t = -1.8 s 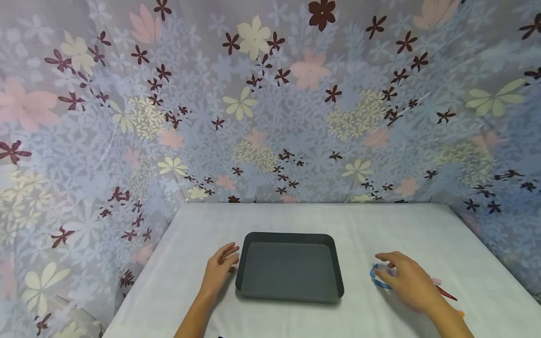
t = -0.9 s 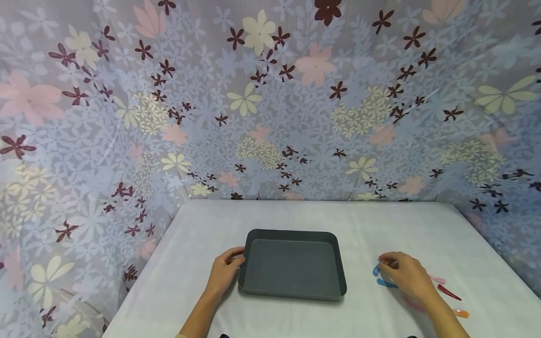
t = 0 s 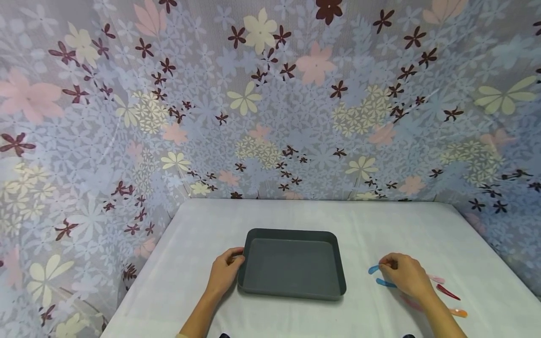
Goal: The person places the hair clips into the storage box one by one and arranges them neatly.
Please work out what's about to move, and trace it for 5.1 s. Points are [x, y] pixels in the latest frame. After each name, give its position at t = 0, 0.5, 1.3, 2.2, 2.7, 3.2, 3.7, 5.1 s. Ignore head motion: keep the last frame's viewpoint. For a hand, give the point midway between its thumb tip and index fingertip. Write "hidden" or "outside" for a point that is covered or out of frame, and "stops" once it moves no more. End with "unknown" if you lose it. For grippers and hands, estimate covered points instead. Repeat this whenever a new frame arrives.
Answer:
blue snap hair clip: [375, 269] [372, 265] [370, 263] [363, 259] [358, 256] [350, 251] [333, 250] [301, 254]
right hand: [385, 265] [384, 265] [384, 263] [377, 258] [372, 255] [363, 251] [347, 248] [315, 251]

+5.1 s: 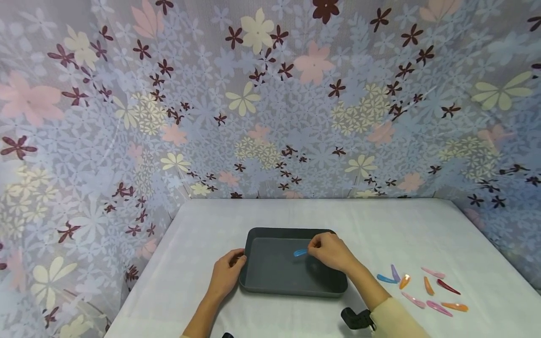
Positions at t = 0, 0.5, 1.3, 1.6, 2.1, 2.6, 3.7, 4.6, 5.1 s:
blue snap hair clip: [301, 253] [290, 260] [278, 266] [273, 267] [265, 266] [264, 265] [260, 268] stops
right hand: [315, 249] [304, 255] [294, 263] [288, 264] [280, 262] [280, 261] [276, 268] [290, 262] [304, 260]

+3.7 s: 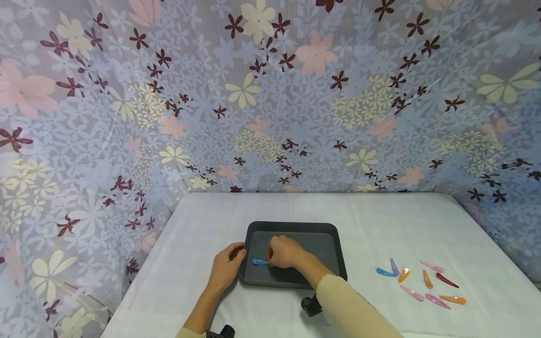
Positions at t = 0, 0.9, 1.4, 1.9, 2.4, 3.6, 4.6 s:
right hand: [276, 262] [291, 257] [305, 255] [316, 257] [332, 249] [378, 262] [395, 273]

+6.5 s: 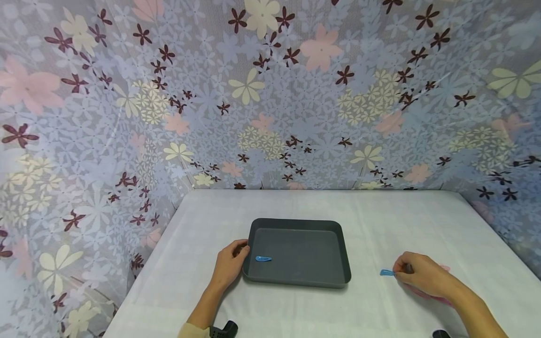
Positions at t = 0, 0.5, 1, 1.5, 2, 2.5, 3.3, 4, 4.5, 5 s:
blue snap hair clip: [388, 272] [387, 267] [386, 266] [386, 266] [383, 266] [382, 262] [372, 247] [363, 245] [355, 244] [350, 242]
right hand: [398, 272] [399, 268] [397, 267] [396, 268] [395, 267] [393, 261] [384, 247] [376, 245] [367, 243] [361, 240]

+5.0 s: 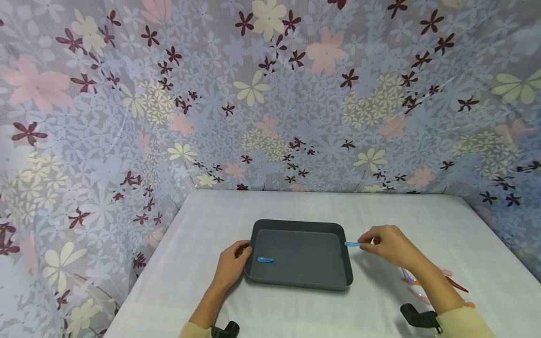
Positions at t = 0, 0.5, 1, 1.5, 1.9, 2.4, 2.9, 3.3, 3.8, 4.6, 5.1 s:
blue snap hair clip: [353, 244] [349, 244] [346, 244] [341, 246] [337, 245] [332, 244] [322, 246] [314, 248] [304, 251] [282, 252] [278, 250]
right hand: [364, 243] [362, 242] [358, 243] [353, 243] [349, 243] [343, 241] [333, 243] [325, 245] [314, 248] [294, 249] [289, 247]

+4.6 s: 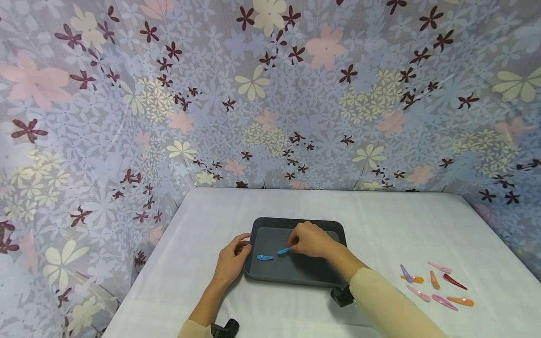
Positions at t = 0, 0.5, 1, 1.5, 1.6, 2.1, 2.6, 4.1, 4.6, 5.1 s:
blue snap hair clip: [284, 251] [279, 249] [276, 249] [273, 250] [273, 250] [269, 250] stops
right hand: [296, 247] [291, 246] [288, 246] [284, 248] [284, 248] [280, 249] [279, 249] [310, 246] [322, 248] [334, 247]

